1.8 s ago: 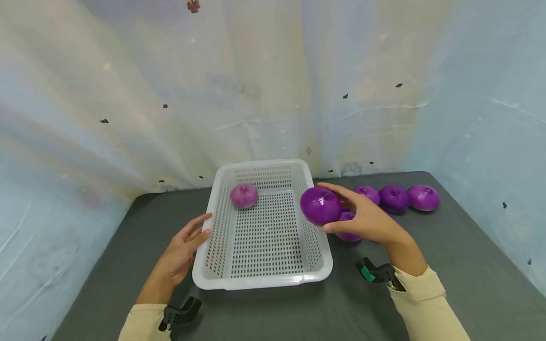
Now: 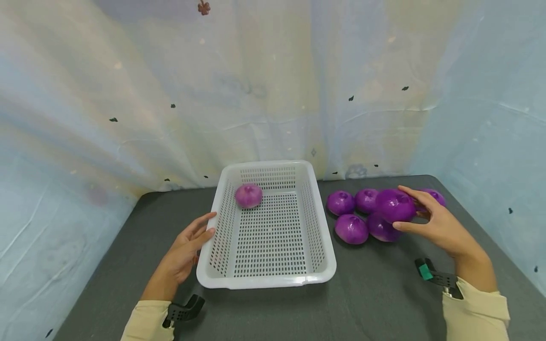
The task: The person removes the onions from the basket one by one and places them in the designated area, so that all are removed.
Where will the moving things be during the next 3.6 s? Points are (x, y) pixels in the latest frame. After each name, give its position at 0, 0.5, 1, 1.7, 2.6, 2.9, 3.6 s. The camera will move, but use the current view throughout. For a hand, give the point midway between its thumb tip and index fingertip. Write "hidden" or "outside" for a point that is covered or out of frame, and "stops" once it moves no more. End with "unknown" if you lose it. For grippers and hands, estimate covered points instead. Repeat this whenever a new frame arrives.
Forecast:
dark purple onion: (395, 206) (415, 210) (414, 223) (413, 226) stops
right hand: (394, 206) (416, 210) (415, 222) (413, 226) (416, 220) (383, 195) (256, 175)

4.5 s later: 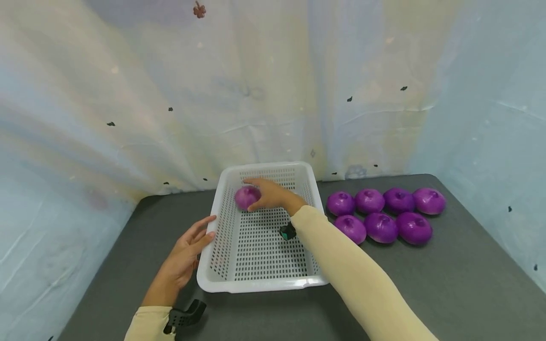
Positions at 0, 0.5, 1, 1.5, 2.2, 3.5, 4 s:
pale pinkish-purple onion: (247, 198) (248, 204) (247, 210) (246, 215) (245, 201) (246, 194) (246, 195)

